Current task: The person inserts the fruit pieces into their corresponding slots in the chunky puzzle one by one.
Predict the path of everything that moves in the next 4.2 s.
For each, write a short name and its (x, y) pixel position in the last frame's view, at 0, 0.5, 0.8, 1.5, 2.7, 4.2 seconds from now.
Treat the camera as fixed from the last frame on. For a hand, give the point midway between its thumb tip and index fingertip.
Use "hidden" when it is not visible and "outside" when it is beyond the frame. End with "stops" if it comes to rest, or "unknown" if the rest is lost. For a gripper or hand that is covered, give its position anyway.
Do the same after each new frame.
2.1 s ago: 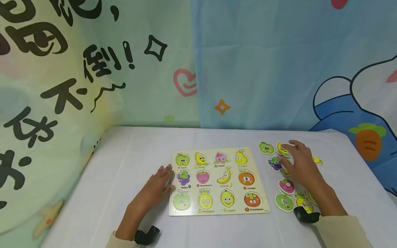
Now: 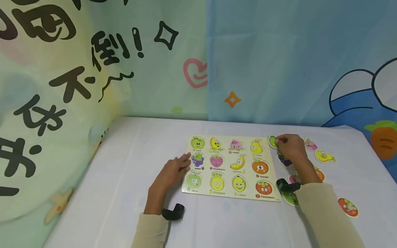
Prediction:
green apple puzzle piece: (274, 142) (261, 137) (251, 135) (232, 133) (200, 140) (197, 141)
right hand: (281, 139) (270, 135) (260, 134) (240, 134) (210, 139) (206, 139)

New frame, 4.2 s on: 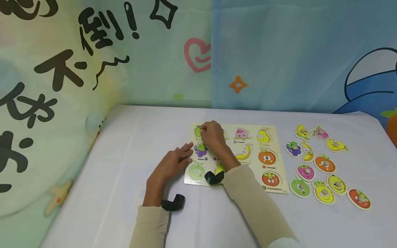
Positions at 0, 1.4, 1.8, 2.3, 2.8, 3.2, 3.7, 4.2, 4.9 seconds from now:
yellow mango puzzle piece: (302, 132) (302, 132) (302, 132) (302, 131) (301, 131) (299, 130) (296, 130) (289, 125) (248, 129)
right hand: (209, 130) (243, 126) (266, 119) (298, 119) (309, 127) (303, 129) (303, 127) (296, 122) (256, 127)

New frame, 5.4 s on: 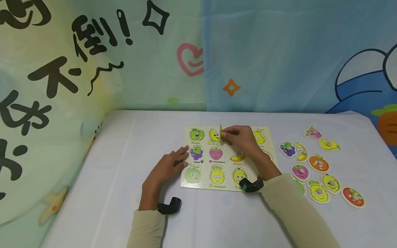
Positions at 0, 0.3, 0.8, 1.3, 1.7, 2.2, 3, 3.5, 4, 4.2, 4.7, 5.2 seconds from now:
right hand: (229, 133) (226, 133) (224, 132) (222, 134) (220, 135) (220, 136) (224, 133) (237, 128) (265, 120) (273, 119) (303, 118) (322, 126)

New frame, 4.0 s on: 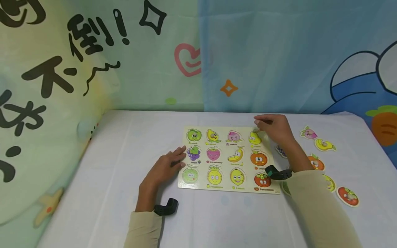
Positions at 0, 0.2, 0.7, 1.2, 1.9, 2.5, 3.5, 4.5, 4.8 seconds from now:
pink peach puzzle piece: (309, 133) (309, 133) (309, 133) (309, 133) (307, 132) hidden (267, 126) (242, 133) (237, 134)
right hand: (262, 120) (270, 119) (300, 119) (318, 126) (314, 134) unknown

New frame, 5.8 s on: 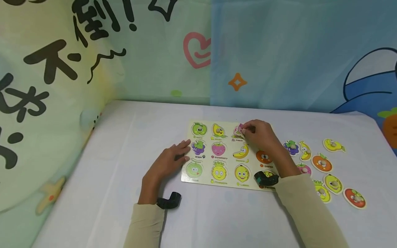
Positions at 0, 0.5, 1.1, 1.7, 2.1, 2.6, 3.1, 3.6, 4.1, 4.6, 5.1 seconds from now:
yellow pear puzzle piece: (333, 145) (333, 145) (333, 145) (333, 145) (333, 145) (333, 145) (333, 145) (333, 145) (331, 145) (329, 145) (325, 144)
right hand: (248, 129) (245, 131) (245, 131) (247, 131) (252, 128) (268, 127) (298, 126) (340, 132) (343, 140) (336, 145) (330, 143)

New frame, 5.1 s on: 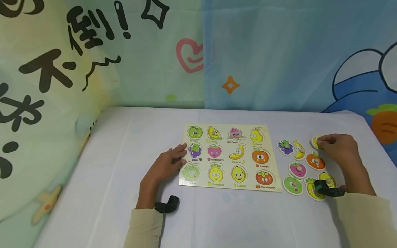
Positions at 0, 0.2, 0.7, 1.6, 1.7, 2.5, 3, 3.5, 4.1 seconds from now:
yellow pear puzzle piece: (317, 142) (313, 139) (296, 132) (258, 133) stops
right hand: (323, 142) (317, 138) (301, 130) (265, 131) (264, 132) (261, 134) (261, 134) (262, 132) (281, 134)

